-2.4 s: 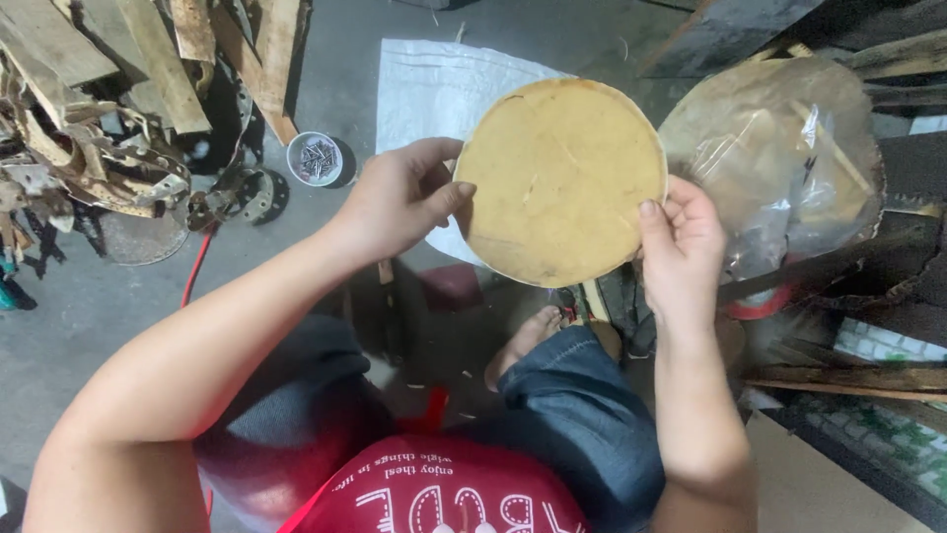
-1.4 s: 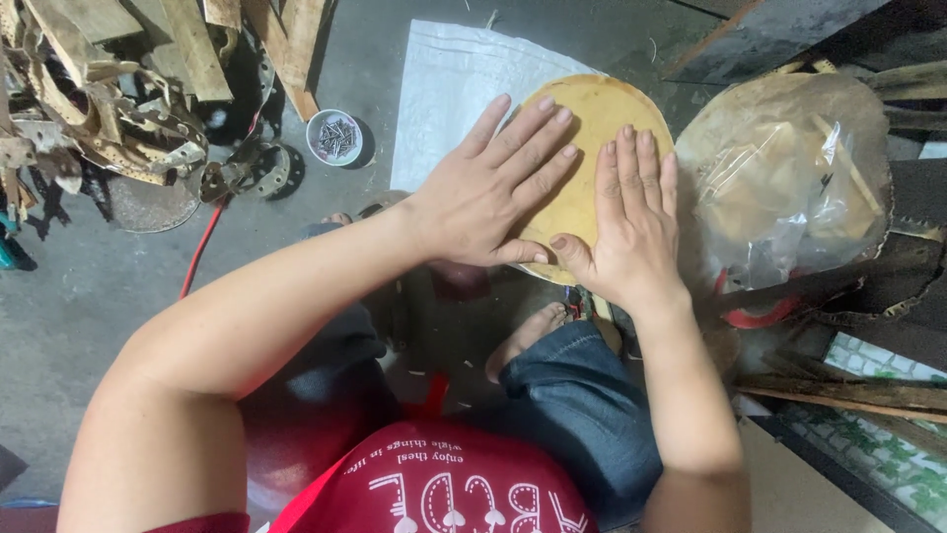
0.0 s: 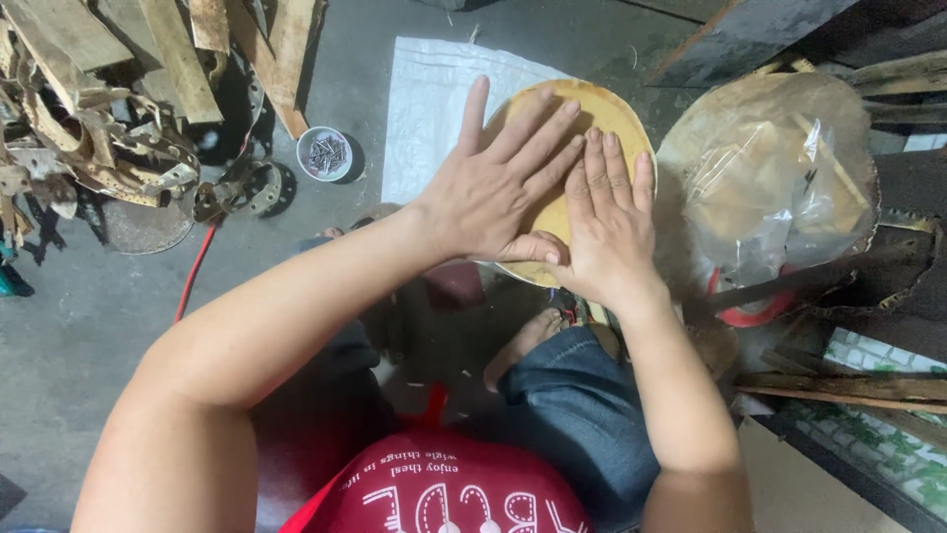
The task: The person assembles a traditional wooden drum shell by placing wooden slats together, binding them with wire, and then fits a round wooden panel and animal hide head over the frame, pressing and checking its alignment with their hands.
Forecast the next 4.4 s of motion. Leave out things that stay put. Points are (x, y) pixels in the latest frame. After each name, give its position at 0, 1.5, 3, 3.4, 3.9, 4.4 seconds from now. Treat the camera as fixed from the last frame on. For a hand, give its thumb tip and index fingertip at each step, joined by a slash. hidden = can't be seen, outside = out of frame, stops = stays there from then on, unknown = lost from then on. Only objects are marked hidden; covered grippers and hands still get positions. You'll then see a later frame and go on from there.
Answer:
left hand: (566, 267)/(591, 132) (567, 266)/(586, 129) (572, 247)/(590, 141) (572, 236)/(598, 143) (570, 236)/(597, 146) (570, 244)/(589, 153)
right hand: (534, 236)/(576, 160) (582, 188)/(617, 116) (605, 171)/(648, 123) (617, 171)/(649, 120) stops

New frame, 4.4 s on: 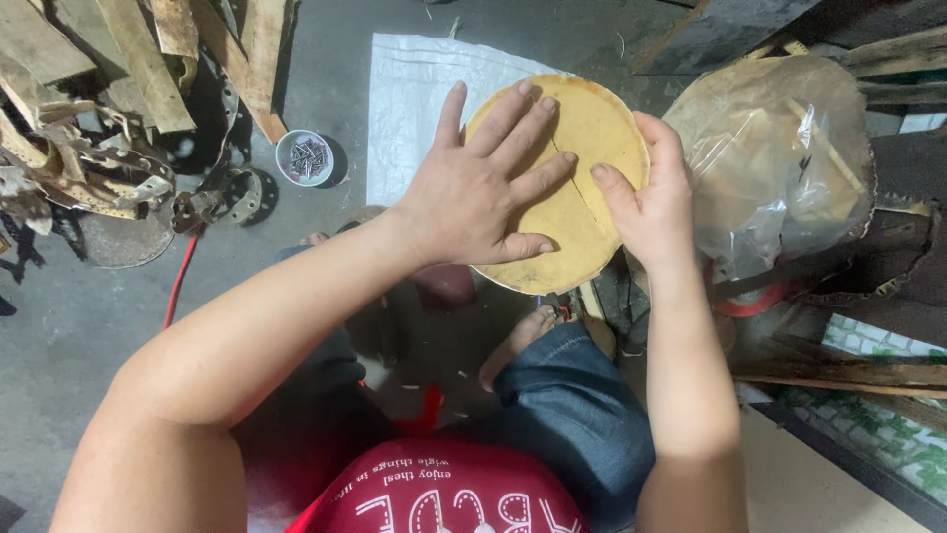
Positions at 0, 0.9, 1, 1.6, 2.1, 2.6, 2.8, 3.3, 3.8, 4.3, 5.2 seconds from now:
flat light wooden slat: (262, 47) (262, 47) (262, 47) (262, 47) (262, 47) (262, 47) (262, 47) (272, 11) (326, 75) (314, 89) (314, 89)
left hand: (554, 253)/(572, 156) (550, 262)/(560, 125) (552, 261)/(558, 128) (551, 227)/(543, 121) (553, 224)/(549, 122) (519, 156)/(511, 86) (396, 84)/(399, 86) (296, 73)/(290, 22) (335, 87)/(335, 65) (241, 16)/outside outside
right hand: (600, 166)/(637, 119) (594, 170)/(630, 122) (595, 171)/(630, 117) (609, 162)/(642, 117) (615, 161)/(640, 120) (623, 160)/(647, 117) (627, 161)/(646, 123) (685, 152)/(669, 139) (733, 195)/(742, 141) (764, 202)/(761, 177) (717, 206)/(744, 122)

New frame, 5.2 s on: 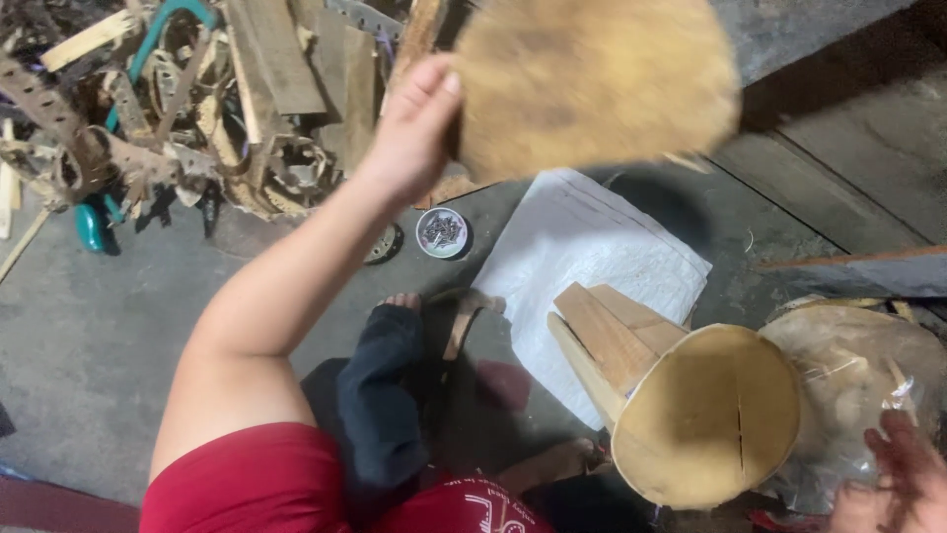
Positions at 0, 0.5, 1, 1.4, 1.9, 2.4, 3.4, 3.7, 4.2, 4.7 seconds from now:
round pale yellow hide drum head: (706, 416) (706, 416) (706, 416) (706, 416) (706, 416) (706, 416) (706, 416) (704, 405) (726, 415) (768, 455)
split mottled brown hide disc: (592, 77) (759, 278) (685, 402) (671, 390) (522, 226) (633, 366) (335, 19) (326, 26) (429, 96) (429, 96)
left hand: (462, 83)/(478, 76) (493, 282)/(511, 236) (473, 366)/(469, 300) (449, 335)/(435, 261) (419, 275)/(400, 222) (457, 375)/(464, 317) (329, 88)/(276, 53) (278, 63)/(221, 46) (680, 293)/(681, 257) (755, 384)/(738, 369)
right hand: (841, 479)/(892, 416) (786, 364)/(802, 395) (772, 393)/(799, 339) (768, 411)/(805, 341) (821, 508)/(782, 477) (609, 409)/(612, 393) (766, 467)/(810, 456) (753, 449)/(764, 428) (785, 476)/(806, 467) (782, 503)/(827, 491)

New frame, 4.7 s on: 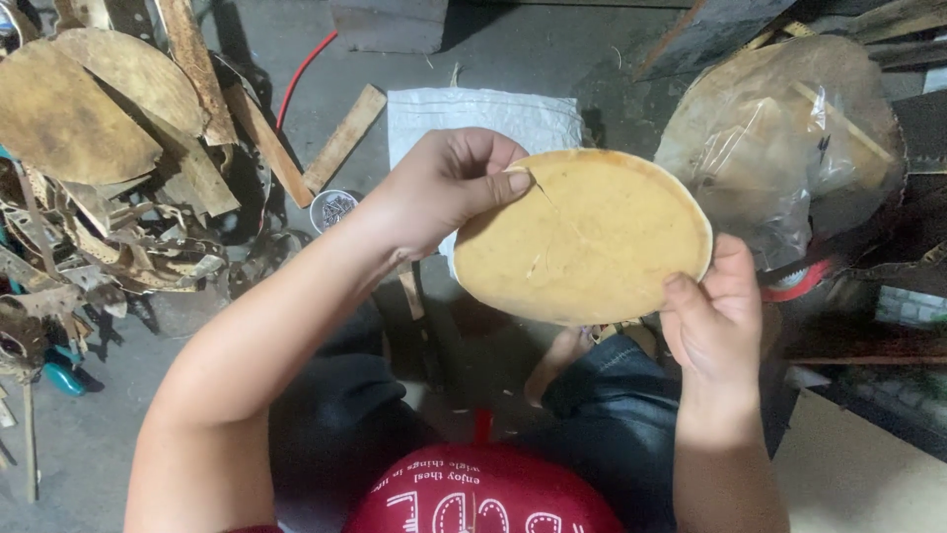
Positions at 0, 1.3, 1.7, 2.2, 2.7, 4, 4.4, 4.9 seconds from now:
round pale yellow hide drum head: (583, 237) (554, 275) (554, 267) (558, 269) (563, 275) (568, 234) (556, 236) (535, 240)
left hand: (538, 184)/(532, 180) (533, 200)/(535, 194) (513, 194)/(514, 193) (510, 196)/(512, 199) (493, 206)/(502, 216) (496, 185)/(501, 195) (498, 181)/(503, 193) (500, 174)/(506, 182)
right hand: (667, 272)/(698, 239) (623, 321)/(633, 267) (614, 324)/(626, 266) (626, 316)/(644, 261) (632, 314)/(654, 259) (644, 235)/(658, 217) (648, 231)/(660, 212) (572, 314)/(649, 208)

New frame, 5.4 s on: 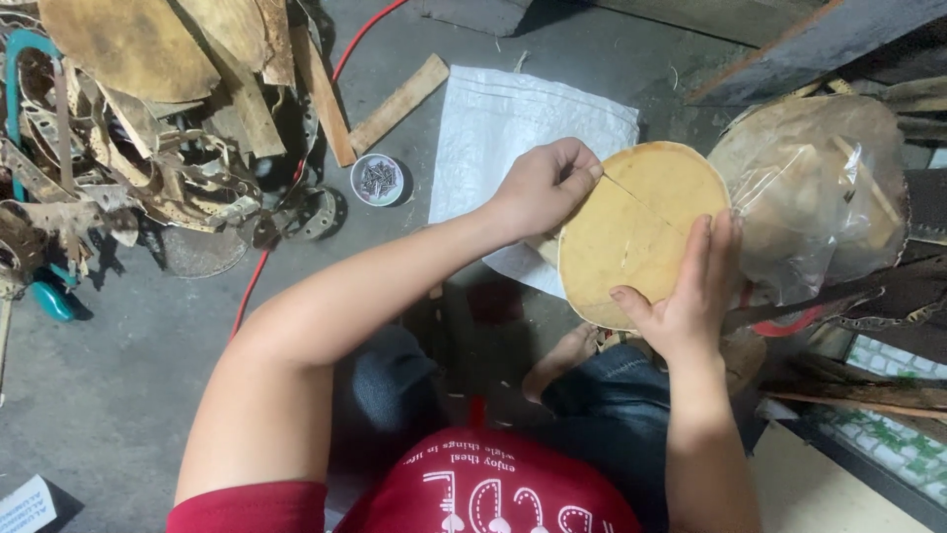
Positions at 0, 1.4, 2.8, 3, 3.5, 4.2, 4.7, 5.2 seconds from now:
left hand: (594, 172)/(596, 180) (581, 320)/(655, 215) (604, 303)/(653, 214) (605, 302)/(653, 215) (608, 296)/(648, 214) (606, 299)/(652, 214) (608, 294)/(653, 215) (599, 303)/(646, 215)
right hand: (609, 293)/(707, 216) (596, 330)/(695, 219) (600, 310)/(692, 220) (599, 311)/(692, 219) (601, 307)/(692, 220) (600, 308)/(693, 220) (601, 307)/(692, 220) (597, 315)/(687, 219)

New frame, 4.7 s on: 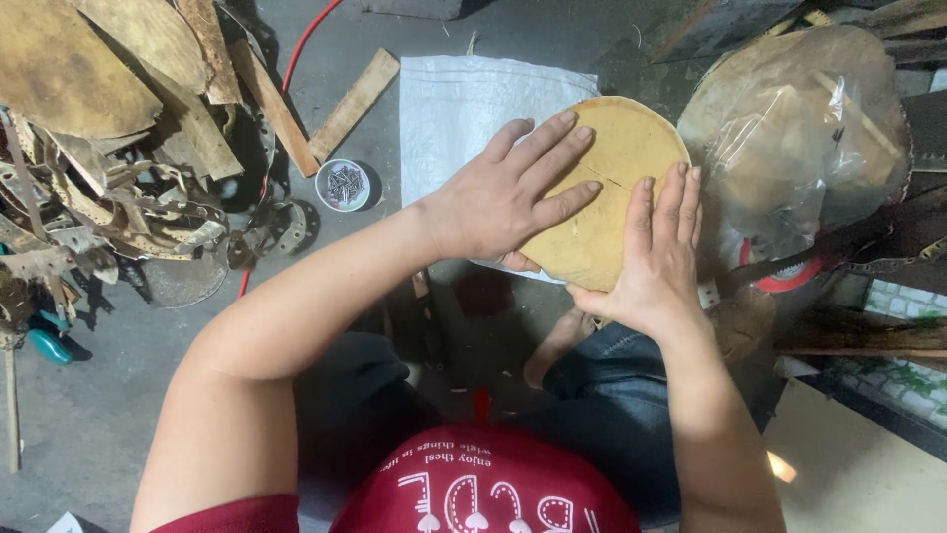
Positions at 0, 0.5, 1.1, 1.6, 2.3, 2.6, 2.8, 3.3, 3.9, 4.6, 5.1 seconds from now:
round pale yellow hide drum head: (602, 194) (603, 194) (625, 207) (622, 211) (619, 210) (620, 211) (636, 215) (699, 203) (693, 201) (657, 208) (657, 208)
left hand: (563, 270)/(597, 182) (551, 282)/(591, 183) (547, 296)/(593, 184) (546, 293)/(596, 185) (550, 285)/(592, 186) (546, 291)/(596, 187) (543, 295)/(591, 183) (523, 297)/(537, 179) (528, 272)/(526, 224) (510, 305)/(554, 228) (511, 313)/(540, 240)
right hand: (569, 285)/(644, 182) (567, 293)/(642, 182) (635, 227)/(708, 166) (663, 198)/(666, 183) (560, 298)/(646, 164) (565, 280)/(654, 158) (631, 208)/(695, 164) (726, 189)/(747, 176) (716, 216)/(718, 214) (764, 294)/(767, 290) (775, 278)/(780, 286)

